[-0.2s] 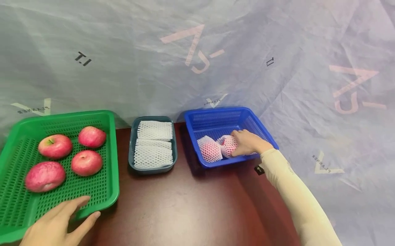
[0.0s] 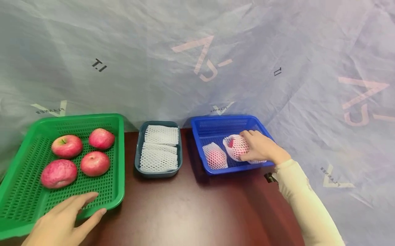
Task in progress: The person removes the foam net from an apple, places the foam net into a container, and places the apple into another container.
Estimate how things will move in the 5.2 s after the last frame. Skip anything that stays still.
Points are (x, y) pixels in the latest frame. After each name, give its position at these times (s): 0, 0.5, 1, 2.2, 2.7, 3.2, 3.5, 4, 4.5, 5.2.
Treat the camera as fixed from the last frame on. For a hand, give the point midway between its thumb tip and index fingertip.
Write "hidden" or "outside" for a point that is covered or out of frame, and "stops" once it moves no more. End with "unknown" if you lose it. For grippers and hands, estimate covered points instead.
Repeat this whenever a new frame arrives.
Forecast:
red and yellow apple with stem: (238, 147) (217, 159) (189, 175) (130, 194) (120, 205) (110, 208) (103, 200) (94, 185) (90, 182) (91, 182)
white foam net: (236, 147) (215, 159) (189, 175) (175, 155) (165, 141) (162, 145) stops
left hand: (103, 201) (135, 186) (174, 177) (132, 194) (122, 204) (114, 207) (106, 199) (97, 180) (89, 182) (87, 185)
right hand: (239, 147) (218, 159) (189, 175) (187, 152) (167, 143) (167, 150) (179, 152) (214, 169) (222, 175) (225, 180)

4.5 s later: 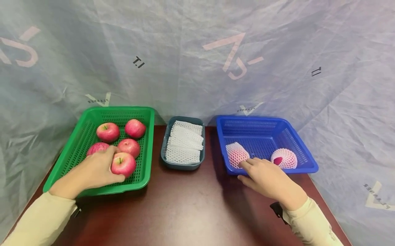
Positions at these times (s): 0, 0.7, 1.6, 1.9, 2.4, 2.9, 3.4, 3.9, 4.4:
large red apple: (283, 159) (283, 159) (282, 158) (280, 158) (280, 157) (266, 151) (241, 162) (213, 164) (187, 167)
white foam net: (285, 159) (285, 159) (283, 157) (281, 157) (280, 157) (265, 151) (239, 162) (212, 164) (189, 166)
left hand: (122, 164) (120, 166) (131, 190) (131, 191) (128, 198) (134, 197) (160, 188) (199, 177) (185, 167)
right hand: (242, 175) (245, 180) (284, 152) (283, 155) (278, 157) (269, 151) (242, 161) (213, 163) (194, 166)

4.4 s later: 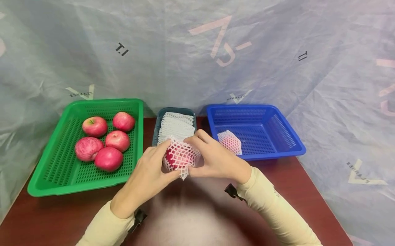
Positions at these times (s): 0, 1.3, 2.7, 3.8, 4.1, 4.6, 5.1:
large red apple: (180, 156) (172, 166) (112, 165) (98, 156) (77, 159) (81, 169) (77, 172)
white foam net: (182, 156) (179, 164) (175, 120) stops
left hand: (178, 157) (171, 165) (111, 171) (96, 155) (76, 154) (74, 160) (108, 161)
right hand: (187, 156) (187, 151) (181, 119) (218, 150) (221, 152) (232, 152) (247, 145)

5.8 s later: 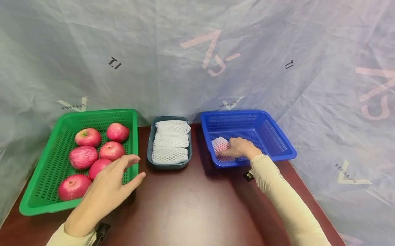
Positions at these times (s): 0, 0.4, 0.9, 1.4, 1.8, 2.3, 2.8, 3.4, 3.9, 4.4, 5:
pinkish red apple: (223, 148) (223, 147) (229, 150) (208, 170) (190, 177) (177, 177) (165, 183) (157, 207) (129, 197) (120, 206) (108, 182)
white foam net: (221, 146) (222, 145) (226, 150) (204, 171) (186, 177) (175, 181) (168, 183) (174, 189) (181, 132) (169, 133) (173, 130)
left hand: (141, 167) (140, 171) (141, 175) (161, 173) (171, 175) (174, 185) (161, 185) (158, 208) (132, 197) (122, 207) (109, 182)
right hand: (225, 154) (226, 151) (230, 151) (207, 170) (188, 176) (177, 178) (186, 174) (192, 171) (197, 131) (174, 133) (188, 148)

